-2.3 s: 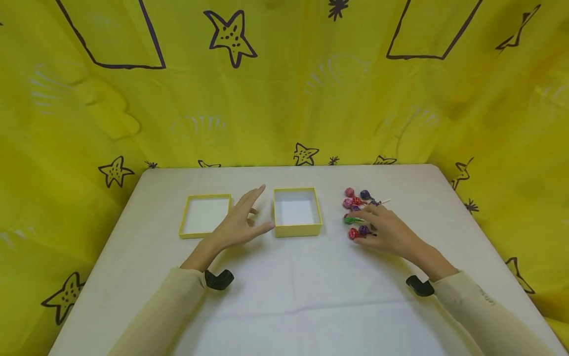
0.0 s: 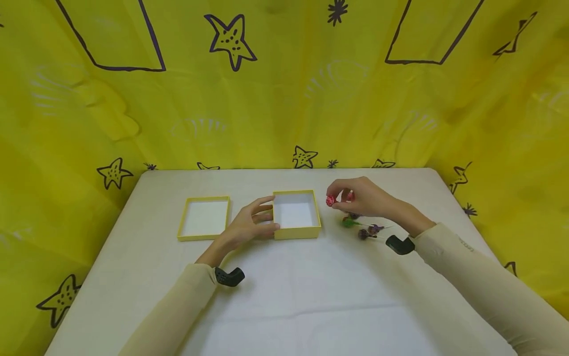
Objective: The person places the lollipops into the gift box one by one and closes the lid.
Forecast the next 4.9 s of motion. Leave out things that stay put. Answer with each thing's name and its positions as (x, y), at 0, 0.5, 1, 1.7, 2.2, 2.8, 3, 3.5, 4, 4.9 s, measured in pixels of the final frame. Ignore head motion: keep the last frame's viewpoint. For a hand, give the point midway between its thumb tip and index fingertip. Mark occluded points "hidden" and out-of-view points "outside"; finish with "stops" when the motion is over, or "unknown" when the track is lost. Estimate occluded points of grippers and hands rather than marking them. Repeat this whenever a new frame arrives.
red lollipop: (331, 201) (307, 195) (284, 209) (280, 221) stops
right hand: (335, 204) (310, 198) (289, 212) (282, 226) (284, 226) (284, 226) (287, 223) (307, 204) (338, 192) (364, 193)

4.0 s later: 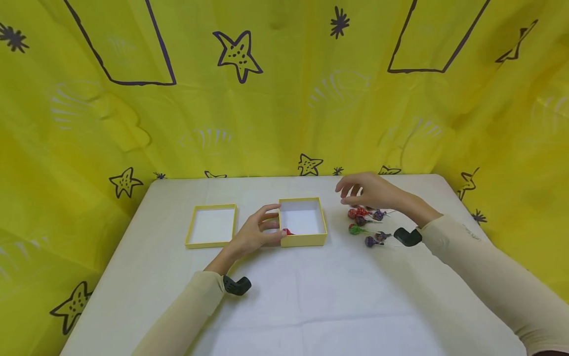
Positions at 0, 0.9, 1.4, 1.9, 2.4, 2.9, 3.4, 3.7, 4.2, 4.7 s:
dark purple lollipop: (370, 204) (370, 204) (370, 204) (369, 204) (369, 205) (369, 205) (369, 199) (373, 187) (371, 171) (360, 171)
right hand: (344, 199) (370, 200) (372, 204) (372, 206) (372, 206) (372, 206) (372, 201) (377, 189) (376, 174) (364, 173)

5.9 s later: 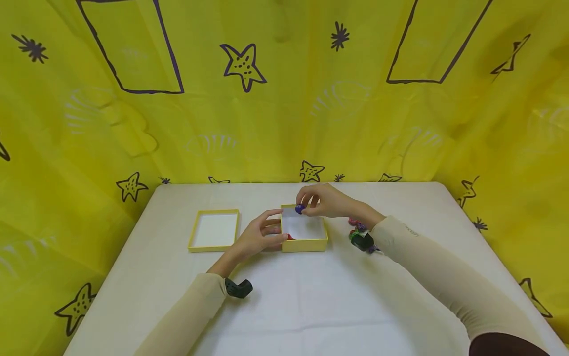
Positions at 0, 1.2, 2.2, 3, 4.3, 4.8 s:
dark purple lollipop: (300, 209) (286, 228) stops
right hand: (304, 210) (290, 230) (290, 233) (306, 219) (355, 199) (357, 208)

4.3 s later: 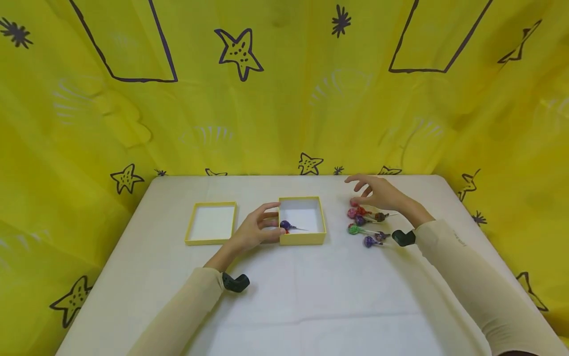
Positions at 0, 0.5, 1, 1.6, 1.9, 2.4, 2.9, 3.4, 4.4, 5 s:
pink lollipop: (354, 202) (354, 202) (353, 201) (353, 200) (354, 194) (357, 181) (357, 172) (346, 169) (300, 194) (289, 210)
right hand: (354, 192) (356, 201) (355, 202) (355, 202) (357, 197) (361, 185) (360, 175) (350, 171) (302, 196) (293, 213)

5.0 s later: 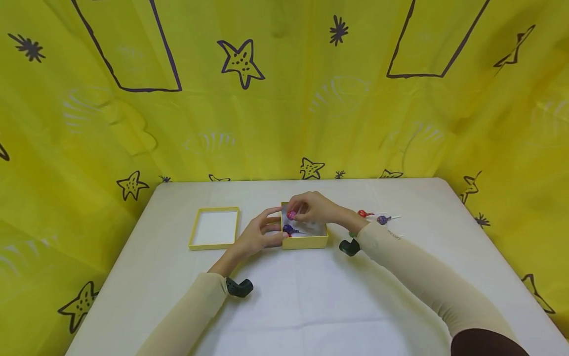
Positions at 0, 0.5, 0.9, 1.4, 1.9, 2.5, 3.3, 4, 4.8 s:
right hand: (295, 217) (291, 221) (290, 225) (290, 226) (291, 225) (301, 215) (336, 203) (366, 207) (365, 215)

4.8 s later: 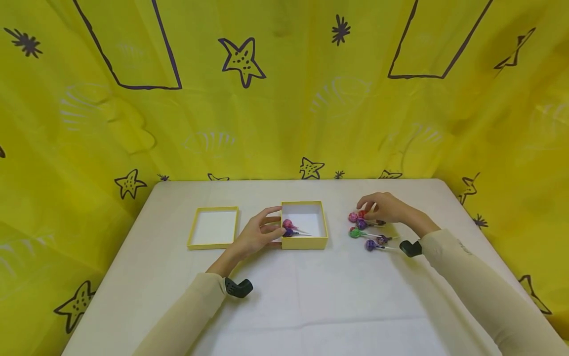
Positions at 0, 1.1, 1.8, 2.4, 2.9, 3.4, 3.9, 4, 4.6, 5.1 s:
red lollipop: (361, 214) (363, 211) (360, 197) (345, 182) (323, 180) (308, 194) (299, 206) (297, 208) (293, 213) (289, 214)
right hand: (365, 215) (366, 215) (364, 200) (348, 185) (327, 183) (312, 196) (303, 208) (302, 210) (295, 216) (290, 215)

